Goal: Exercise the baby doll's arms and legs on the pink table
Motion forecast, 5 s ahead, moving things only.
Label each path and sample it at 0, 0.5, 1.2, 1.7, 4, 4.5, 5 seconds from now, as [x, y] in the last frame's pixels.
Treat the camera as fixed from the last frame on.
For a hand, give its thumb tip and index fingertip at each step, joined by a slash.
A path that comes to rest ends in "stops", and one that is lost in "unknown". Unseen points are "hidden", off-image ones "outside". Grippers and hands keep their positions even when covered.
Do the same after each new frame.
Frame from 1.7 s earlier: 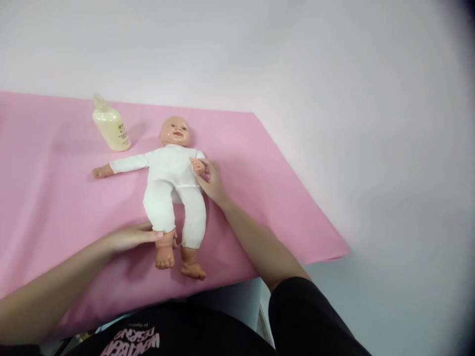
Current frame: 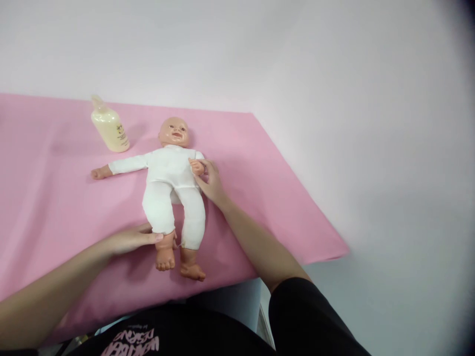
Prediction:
left hand: [164, 236]/[172, 239] [163, 236]/[173, 236] [159, 227]/[169, 235] [149, 206]/[163, 222] [135, 261]/[154, 249] [132, 273]/[152, 257] unknown
right hand: [195, 174]/[195, 163] [195, 174]/[195, 162] [195, 175]/[195, 163] [193, 176]/[192, 165] [209, 162]/[220, 148] [214, 159]/[226, 146] [194, 174]/[187, 164]

